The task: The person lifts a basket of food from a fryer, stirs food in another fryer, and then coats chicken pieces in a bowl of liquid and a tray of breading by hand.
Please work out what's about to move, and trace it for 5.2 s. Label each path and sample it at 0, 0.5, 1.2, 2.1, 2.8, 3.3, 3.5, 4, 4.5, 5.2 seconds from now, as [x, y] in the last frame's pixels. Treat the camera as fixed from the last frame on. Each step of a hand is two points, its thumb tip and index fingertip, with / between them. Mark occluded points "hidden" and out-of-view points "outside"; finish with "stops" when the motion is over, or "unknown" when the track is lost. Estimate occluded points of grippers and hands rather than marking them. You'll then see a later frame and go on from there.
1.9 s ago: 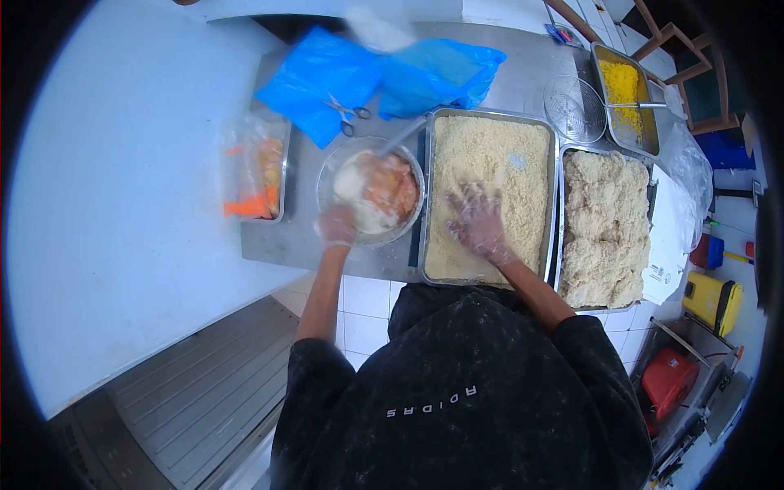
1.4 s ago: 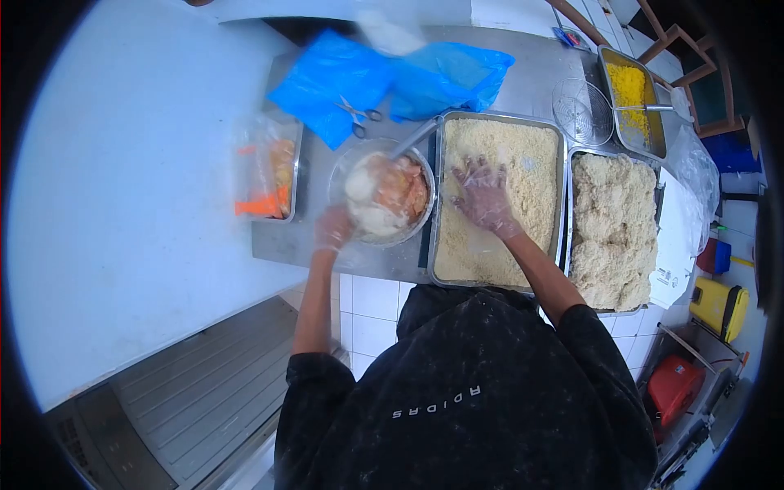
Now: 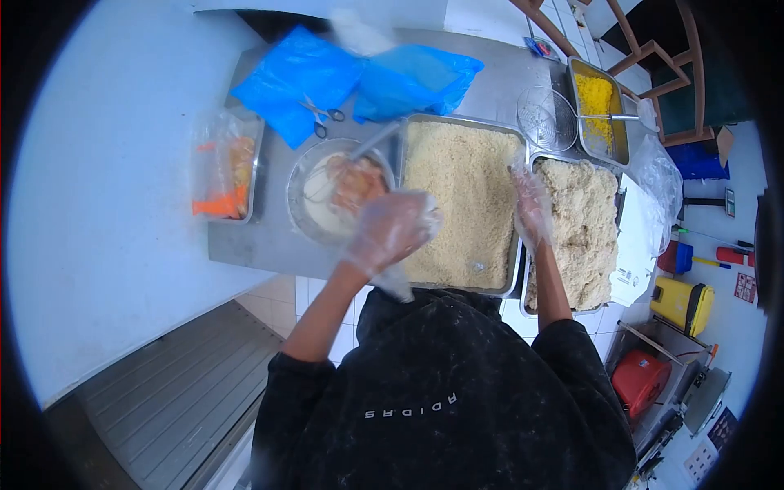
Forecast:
chicken fillet: [428, 218] [461, 205] hidden hidden hidden hidden hidden hidden [468, 199] [479, 202]
left hand: [428, 221]/[420, 210] [363, 199]/[356, 188] [325, 216]/[316, 209] stops
right hand: [520, 177]/[520, 166] [496, 183]/[488, 179] [487, 210]/[493, 210] [440, 182]/[462, 164] [426, 155]/[442, 131] [444, 179]/[461, 156] [440, 186]/[457, 160] [449, 152]/[472, 136] [456, 203]/[446, 178] [486, 251]/[490, 239]

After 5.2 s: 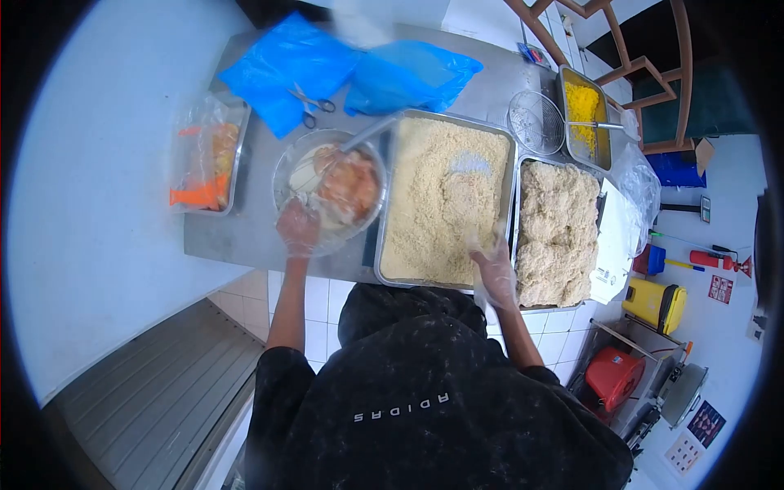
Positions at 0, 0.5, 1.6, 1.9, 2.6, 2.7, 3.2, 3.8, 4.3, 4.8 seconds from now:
chicken fillet: [468, 200] [468, 200] hidden hidden hidden hidden hidden [468, 195] [510, 217] [562, 232]
right hand: [477, 248]/[480, 237] [488, 217]/[484, 214] [437, 154]/[453, 141] [456, 150]/[461, 143] [436, 158]/[459, 140] [440, 153]/[460, 141] [458, 133]/[472, 131] [466, 194]/[466, 187] [523, 224]/[529, 211] [579, 234]/[586, 228]

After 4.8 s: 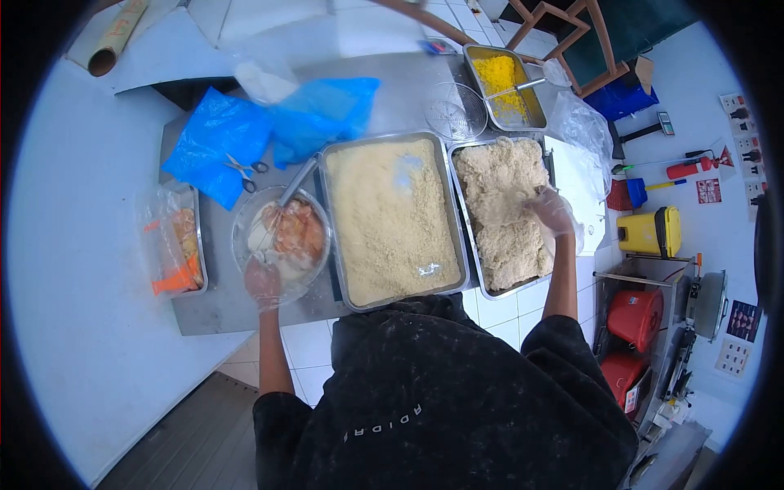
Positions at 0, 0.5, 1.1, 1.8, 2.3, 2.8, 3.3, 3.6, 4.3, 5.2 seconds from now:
left hand: [271, 264]/[263, 255] [285, 259]/[271, 244] [309, 245]/[298, 236] [271, 279]/[260, 272] [273, 270]/[268, 266] [272, 268]/[264, 257] [271, 279]/[259, 266] [275, 276]/[261, 270] [280, 269]/[265, 266] [277, 269]/[278, 265]
right hand: [527, 201]/[533, 192] [434, 211]/[446, 185] unknown

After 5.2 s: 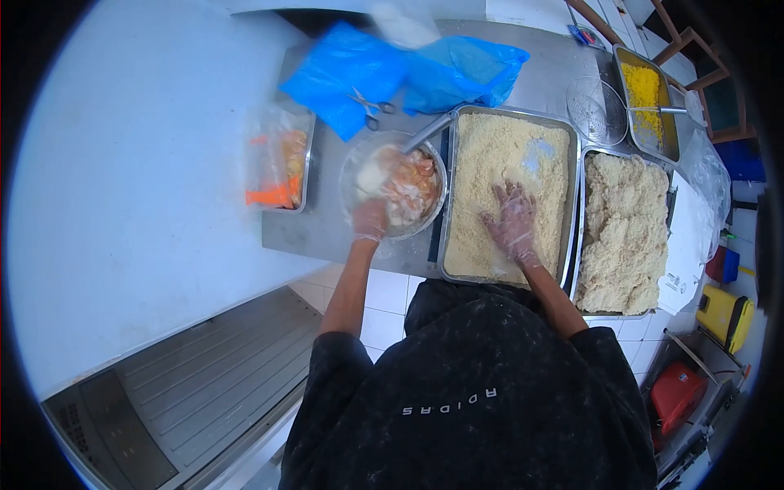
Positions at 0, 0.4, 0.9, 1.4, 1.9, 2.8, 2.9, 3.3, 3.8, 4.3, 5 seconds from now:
chicken fillet: [392, 216] [384, 211] [391, 211] [380, 213] [387, 215] [398, 212] [390, 214] [380, 214] [395, 204] [491, 218] hidden
left hand: [380, 213]/[382, 208] [364, 212]/[359, 199] [377, 204]/[368, 203] [354, 212]/[343, 200] [366, 226]/[371, 216] [381, 216]/[382, 206] [373, 223]/[371, 205] [353, 220]/[345, 205] [369, 208]/[354, 195] [476, 221]/[471, 194] [383, 215]/[371, 201]

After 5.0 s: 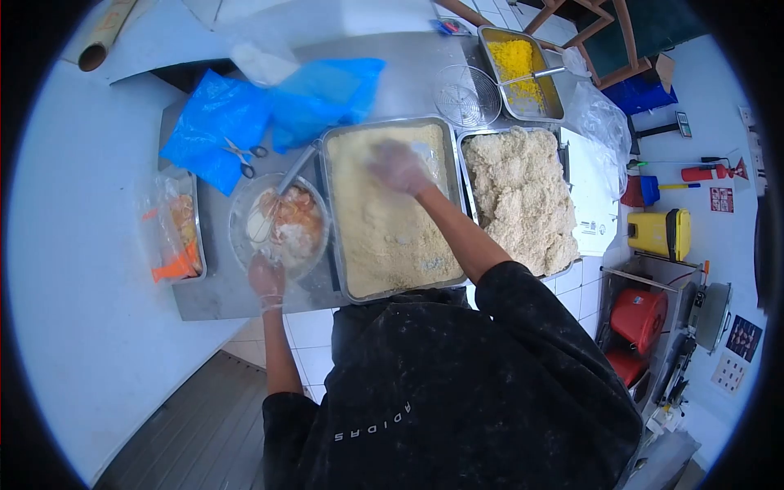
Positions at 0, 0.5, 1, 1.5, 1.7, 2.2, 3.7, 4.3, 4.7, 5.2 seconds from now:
right hand: [370, 162]/[379, 152] [417, 202]/[427, 201] [431, 222]/[432, 221] [340, 194]/[343, 166] [347, 190]/[353, 162] [364, 203]/[369, 173] [413, 214]/[399, 194] [422, 217]/[419, 216] [423, 181]/[419, 174] [372, 146]/[380, 145]

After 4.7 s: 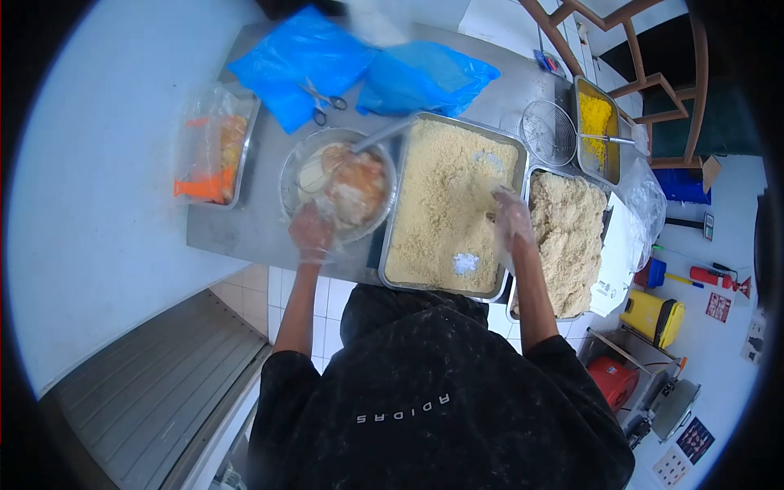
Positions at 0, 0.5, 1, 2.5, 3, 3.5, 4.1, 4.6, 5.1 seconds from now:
chicken fillet: [472, 194] hidden hidden hidden hidden [474, 204] [557, 263] [572, 272] [576, 265]
left hand: [329, 216]/[318, 202] [328, 216]/[317, 204] [329, 218]/[316, 203] [328, 215]/[318, 204] [329, 217]/[316, 202] [332, 213]/[320, 202] [326, 212]/[321, 196] [338, 208]/[331, 191] [344, 215]/[336, 195]
right hand: [500, 195]/[495, 187] [455, 144]/[460, 145] [443, 161]/[461, 149] [460, 170]/[470, 158] [462, 173]/[470, 154] [477, 203]/[476, 198] [565, 272]/[570, 257] [588, 271]/[600, 263] [452, 229]/[470, 203]

